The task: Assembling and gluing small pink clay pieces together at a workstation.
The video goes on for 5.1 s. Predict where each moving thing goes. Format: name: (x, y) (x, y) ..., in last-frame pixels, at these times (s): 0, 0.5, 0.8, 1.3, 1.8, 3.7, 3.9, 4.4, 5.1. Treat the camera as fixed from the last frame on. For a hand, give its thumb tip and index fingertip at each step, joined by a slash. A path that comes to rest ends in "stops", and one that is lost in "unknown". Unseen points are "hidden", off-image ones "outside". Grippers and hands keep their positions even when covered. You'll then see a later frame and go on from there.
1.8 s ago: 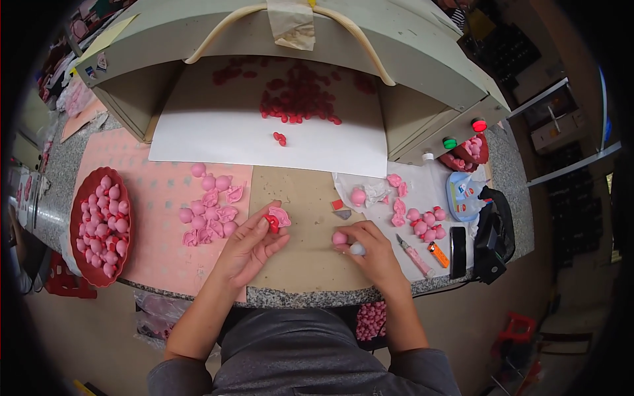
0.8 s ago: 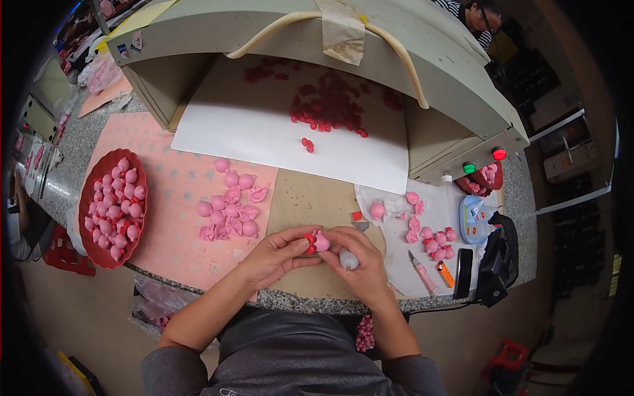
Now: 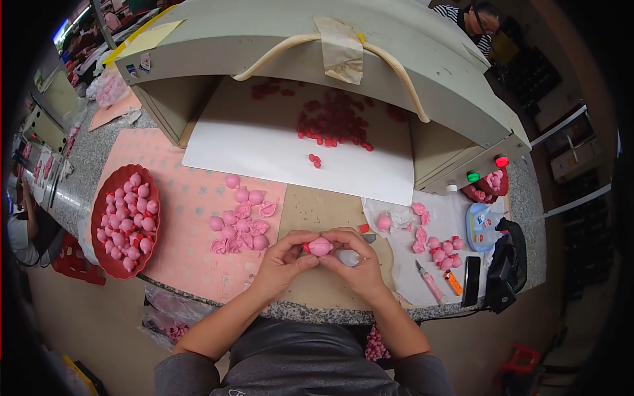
small translucent glue bottle: (348, 257) (350, 242) (359, 235) (359, 235) (353, 232) (350, 235) (350, 236) (353, 237) (357, 237)
pink clay shell with red end: (314, 247) (311, 233) (322, 224) (319, 226) (318, 214) (328, 219) (328, 219) (323, 220) (323, 217)
rounded pink clay cap: (321, 247) (319, 234) (329, 225) (325, 226) (325, 217) (323, 225) stops
left hand: (314, 260)/(316, 238) (304, 241)/(307, 224) (310, 232)/(315, 214) (307, 232)/(312, 216) (317, 229)/(310, 203) (318, 232)/(317, 217) (318, 232)/(317, 217) (316, 231)/(318, 209) (315, 226)/(320, 207)
right hand: (322, 261)/(325, 237) (318, 248)/(320, 225) (333, 233)/(333, 213) (332, 235)/(331, 219) (327, 230)/(326, 208) (337, 229)/(326, 215) (334, 230)/(325, 211) (327, 232)/(331, 211) (334, 228)/(330, 213)

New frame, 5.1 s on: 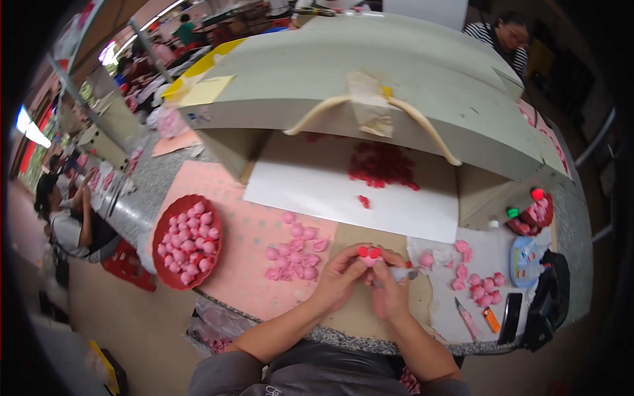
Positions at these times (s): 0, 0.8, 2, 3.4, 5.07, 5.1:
small translucent glue bottle: (398, 274) (396, 271) (389, 239) (383, 266) (376, 270) (375, 269)
pink clay shell with red end: (369, 254) (306, 245) hidden hidden hidden hidden
rounded pink clay cap: (369, 260) (306, 251) hidden hidden hidden hidden
small red two-lobed piece: (365, 202) (365, 202) (365, 202) (362, 255) (364, 263) (363, 263)
left hand: (361, 262)/(367, 245) (291, 249)/(312, 247) (329, 250)/(328, 239) (350, 259)/(357, 240) (350, 262)/(361, 255) (349, 262)/(361, 256)
right hand: (378, 265)/(376, 251) (385, 254)/(376, 247) (371, 230)/(372, 229) (363, 262)/(363, 248) (358, 270)/(359, 269) (357, 270)/(358, 268)

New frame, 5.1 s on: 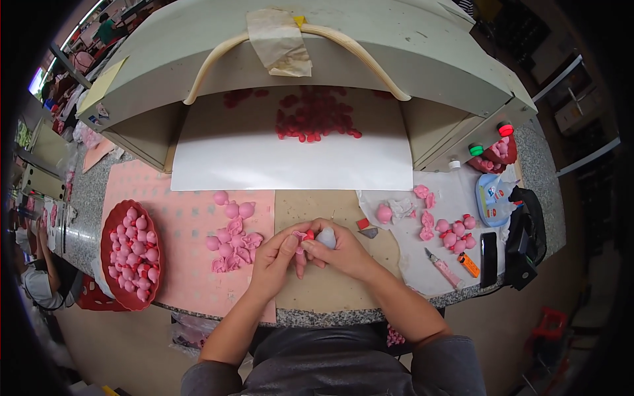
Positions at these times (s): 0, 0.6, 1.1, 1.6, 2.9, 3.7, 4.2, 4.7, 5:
small translucent glue bottle: (326, 238) (333, 236) (332, 234) (344, 214) (344, 232) stops
small red two-lobed piece: (310, 234) (292, 230) (277, 228) (284, 236) (293, 239) stops
hollow pink clay shell: (300, 240) (310, 228) (272, 218) (293, 231) (302, 238) stops
left hand: (293, 237)/(307, 225) (300, 247)/(292, 211) (263, 226)/(270, 203) (273, 232)/(292, 216) (284, 234)/(304, 223) stops
right hand: (306, 243)/(307, 240) (317, 230)/(310, 232) (329, 218)/(314, 225) (346, 216)/(345, 214) (330, 238)/(343, 224) (328, 239)/(341, 225) stops

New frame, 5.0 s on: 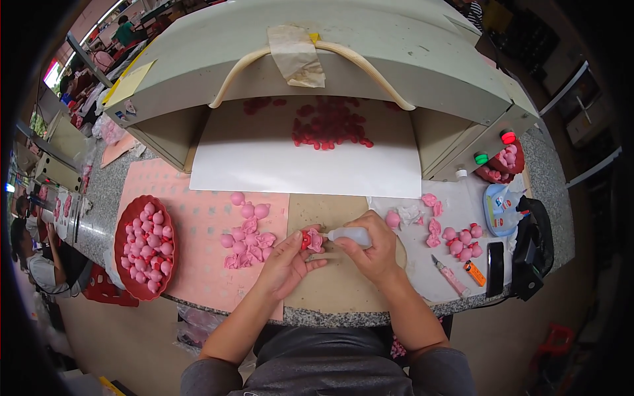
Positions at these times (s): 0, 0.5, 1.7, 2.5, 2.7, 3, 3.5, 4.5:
hollow pink clay shell: (314, 240) (315, 239) (317, 232) (312, 228) stops
left hand: (297, 234)/(318, 228) (297, 234)/(317, 227) (303, 239)/(313, 219) (303, 239)/(308, 216) stops

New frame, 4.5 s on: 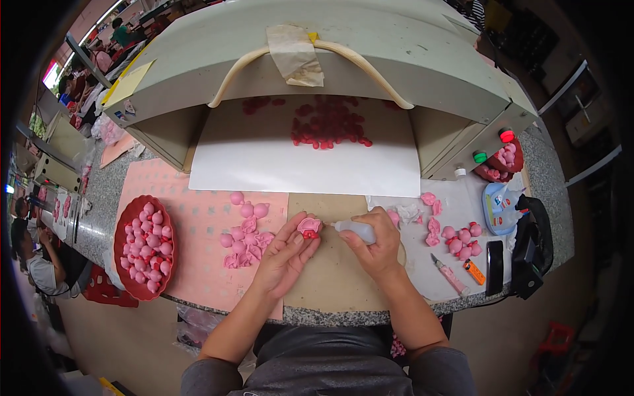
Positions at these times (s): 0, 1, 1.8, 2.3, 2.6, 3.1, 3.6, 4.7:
small translucent glue bottle: (356, 231) (354, 233) (354, 230) (350, 233) (352, 234) (481, 248) (403, 262) (363, 253)
small red two-lobed piece: (310, 235) (310, 234) (309, 233) (308, 235) (309, 236) (305, 237) (304, 237) (322, 245)
hollow pink clay shell: (309, 226) (309, 225) (309, 224) (311, 226) (311, 227) (311, 231) (311, 231) (326, 239)
rounded pink clay cap: hidden hidden hidden hidden hidden hidden (378, 260) (334, 243)
left hand: (300, 238)/(304, 215) (301, 239)/(303, 214) (298, 236)/(303, 213) (299, 234)/(307, 214) (299, 234)/(307, 215) (294, 234)/(307, 219) (293, 233)/(307, 219) (312, 241)/(326, 229)
right hand: (340, 234)/(355, 223) (337, 236)/(352, 225) (341, 232)/(354, 224) (337, 237)/(349, 228) (337, 236)/(350, 228) (464, 239)/(476, 235) (385, 261)/(388, 251) (340, 252)/(339, 234)

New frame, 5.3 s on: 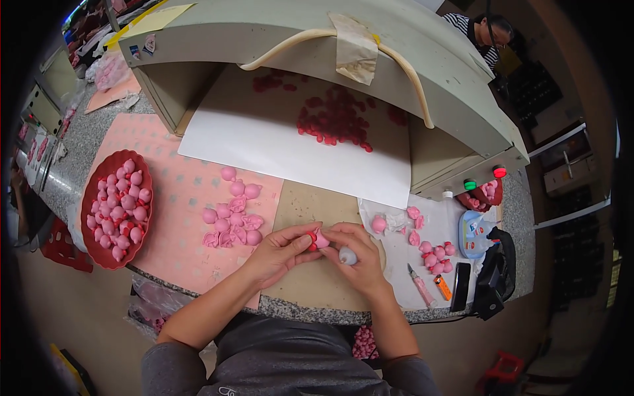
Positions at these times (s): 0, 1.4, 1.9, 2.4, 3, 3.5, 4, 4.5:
small translucent glue bottle: (348, 255) (354, 229) (352, 233) (352, 230) (343, 236) (342, 232) (340, 239) (341, 232)
small red two-lobed piece: (312, 241) hidden hidden hidden hidden (327, 216) (322, 223) (323, 219)
hollow pink clay shell: (316, 237) (317, 219) (313, 225) (312, 221) (310, 223) (317, 214) stops
rounded pink clay cap: (322, 241) (324, 219) (319, 226) (318, 221) (316, 222) (315, 210) (312, 217) (311, 212)
left hand: (306, 237)/(319, 226) (306, 224)/(312, 204) (301, 231)/(309, 217) (300, 228)/(307, 211) (306, 232)/(305, 210) (307, 218)/(310, 202) (305, 226)/(308, 206) (307, 219)/(313, 203)
right hand: (325, 251)/(326, 233) (329, 230)/(329, 206) (329, 235)/(329, 216) (330, 231)/(328, 215) (318, 232)/(318, 218) (318, 228)/(329, 205) (315, 235)/(323, 213) (314, 232)/(324, 209)

